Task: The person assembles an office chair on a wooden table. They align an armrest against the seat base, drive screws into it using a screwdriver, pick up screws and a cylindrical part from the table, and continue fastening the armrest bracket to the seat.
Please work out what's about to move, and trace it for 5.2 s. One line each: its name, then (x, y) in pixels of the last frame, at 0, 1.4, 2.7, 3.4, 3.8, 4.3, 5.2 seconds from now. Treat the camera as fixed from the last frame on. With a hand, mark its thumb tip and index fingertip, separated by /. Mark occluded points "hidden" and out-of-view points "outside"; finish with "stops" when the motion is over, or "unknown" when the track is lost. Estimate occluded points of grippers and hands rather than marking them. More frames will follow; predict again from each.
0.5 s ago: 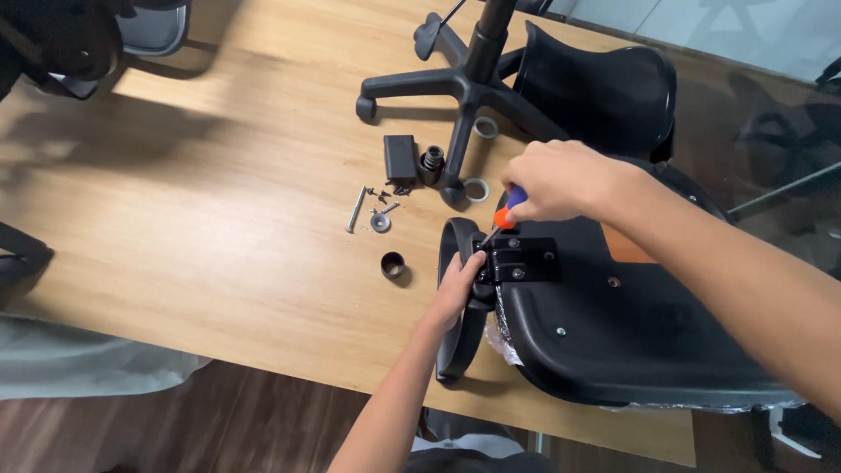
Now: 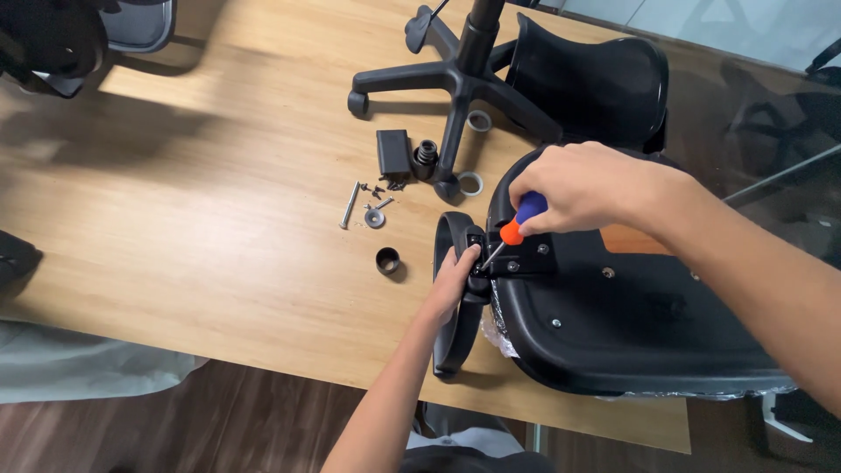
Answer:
right hand: (525, 234)/(529, 210) (523, 228)/(513, 206) (520, 228)/(508, 204) (491, 196)/(513, 206) (494, 202)/(513, 189) (489, 199)/(515, 195) (498, 210)/(513, 196)

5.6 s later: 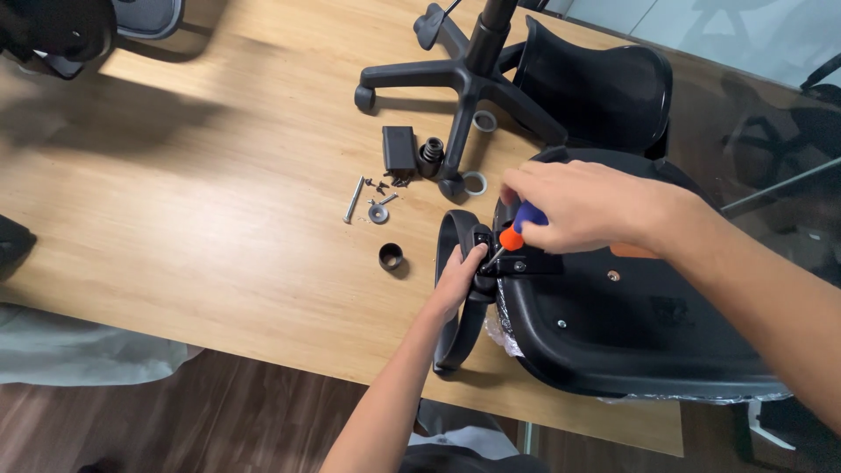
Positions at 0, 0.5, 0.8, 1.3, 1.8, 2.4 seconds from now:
right hand: (525, 226)/(516, 197) (520, 217)/(516, 190) (522, 218)/(530, 195) (521, 221)/(534, 202) (524, 219)/(526, 190) (535, 222)/(526, 197)

